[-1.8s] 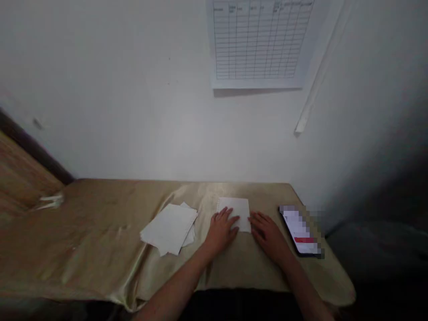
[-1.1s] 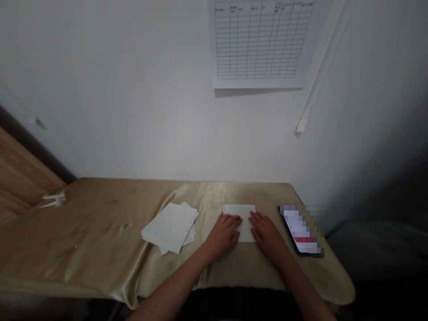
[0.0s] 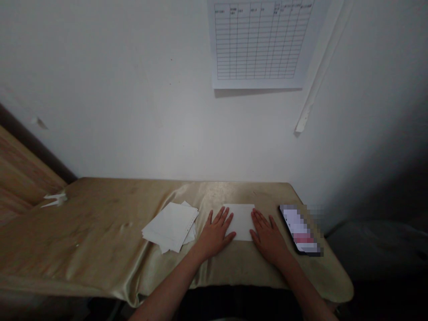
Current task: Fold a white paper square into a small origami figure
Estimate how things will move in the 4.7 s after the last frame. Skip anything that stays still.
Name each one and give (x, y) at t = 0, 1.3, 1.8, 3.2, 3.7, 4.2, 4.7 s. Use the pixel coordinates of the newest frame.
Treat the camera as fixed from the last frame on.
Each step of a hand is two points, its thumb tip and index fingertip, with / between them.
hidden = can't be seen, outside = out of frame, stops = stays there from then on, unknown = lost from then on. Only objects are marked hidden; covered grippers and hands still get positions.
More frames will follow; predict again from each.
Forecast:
left hand: (235, 235)/(234, 215) (234, 233)/(233, 224) (229, 227)/(235, 211) (231, 229)/(232, 219) stops
right hand: (252, 231)/(250, 213) (257, 227)/(254, 226) (259, 223)/(263, 209) (258, 225)/(255, 218) (258, 224)/(254, 217) stops

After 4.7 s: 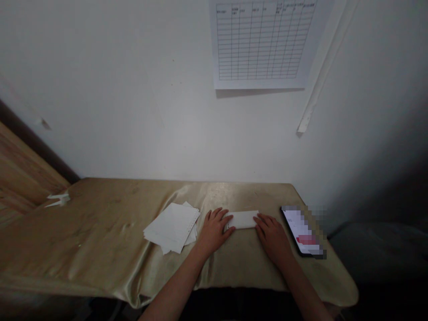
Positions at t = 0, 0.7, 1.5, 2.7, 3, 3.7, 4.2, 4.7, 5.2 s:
right hand: (259, 227)/(254, 218) (259, 227)/(254, 218) (258, 227)/(254, 217) (258, 227)/(253, 218) (256, 224)/(254, 218) (246, 226)/(254, 219) (255, 226)/(257, 214) (264, 225)/(257, 218) (267, 226)/(256, 218)

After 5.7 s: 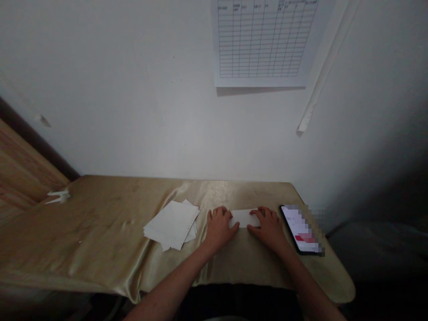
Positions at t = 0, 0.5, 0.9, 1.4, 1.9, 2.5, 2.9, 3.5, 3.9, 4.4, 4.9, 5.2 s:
left hand: (236, 224)/(232, 219) (242, 229)/(233, 217) (234, 229)/(231, 217) (225, 230)/(229, 218) (232, 229)/(230, 218) (241, 228)/(231, 213) (231, 229)/(229, 217) (224, 230)/(228, 218) (231, 227)/(229, 219) (242, 228)/(231, 215) (232, 229)/(230, 215) (226, 230)/(229, 216)
right hand: (251, 226)/(252, 214) (246, 227)/(250, 213) (256, 226)/(252, 212) (266, 226)/(254, 214) (256, 225)/(254, 214) (248, 226)/(253, 214) (260, 226)/(254, 213) (268, 225)/(255, 215) (256, 225)/(255, 214) (246, 225)/(252, 212) (256, 226)/(253, 211) (262, 227)/(254, 212)

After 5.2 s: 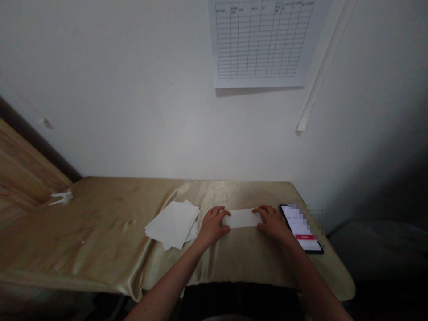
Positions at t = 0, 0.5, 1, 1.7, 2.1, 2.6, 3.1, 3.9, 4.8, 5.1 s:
white paper square: (243, 218) (244, 218) (243, 215) (240, 209) (240, 209) (240, 210) (240, 210) (242, 211) (243, 216) (241, 219)
left hand: (226, 229)/(230, 216) (227, 230)/(230, 216) (227, 224)/(230, 212) (231, 213)/(229, 200) (230, 212)/(229, 202) (230, 213)/(230, 203) (229, 213)/(231, 201) (229, 206)/(231, 206) (229, 220)/(233, 213) (227, 218)/(234, 210)
right hand: (262, 226)/(254, 211) (265, 220)/(255, 212) (258, 220)/(254, 206) (257, 210)/(254, 200) (257, 210)/(254, 200) (255, 210)/(253, 202) (254, 210)/(251, 201) (255, 204)/(253, 207) (252, 211)/(249, 211) (249, 219)/(244, 211)

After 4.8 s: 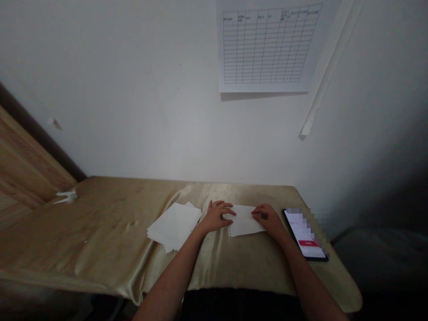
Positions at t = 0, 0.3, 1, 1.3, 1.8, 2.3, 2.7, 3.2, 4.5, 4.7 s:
left hand: (232, 224)/(235, 216) (229, 221)/(236, 214) (231, 218)/(233, 209) (234, 219)/(235, 207) (236, 224)/(237, 210) (235, 226)/(239, 218) (234, 246)/(239, 224) (236, 237)/(238, 229) (234, 218)/(237, 219) (234, 219)/(236, 218)
right hand: (254, 215)/(252, 215) (252, 223)/(247, 214) (249, 220)/(251, 215) (251, 221)/(252, 222) (250, 222)/(246, 215) (251, 224)/(246, 217) (253, 223)/(247, 220) (256, 220)/(250, 218) stops

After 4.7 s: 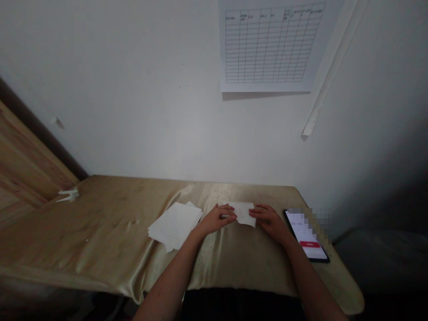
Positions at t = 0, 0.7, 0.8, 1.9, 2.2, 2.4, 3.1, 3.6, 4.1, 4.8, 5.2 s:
right hand: (259, 220)/(249, 213) (260, 218)/(251, 216) (261, 218)/(251, 216) (258, 217)/(255, 206) (253, 220)/(252, 213) stops

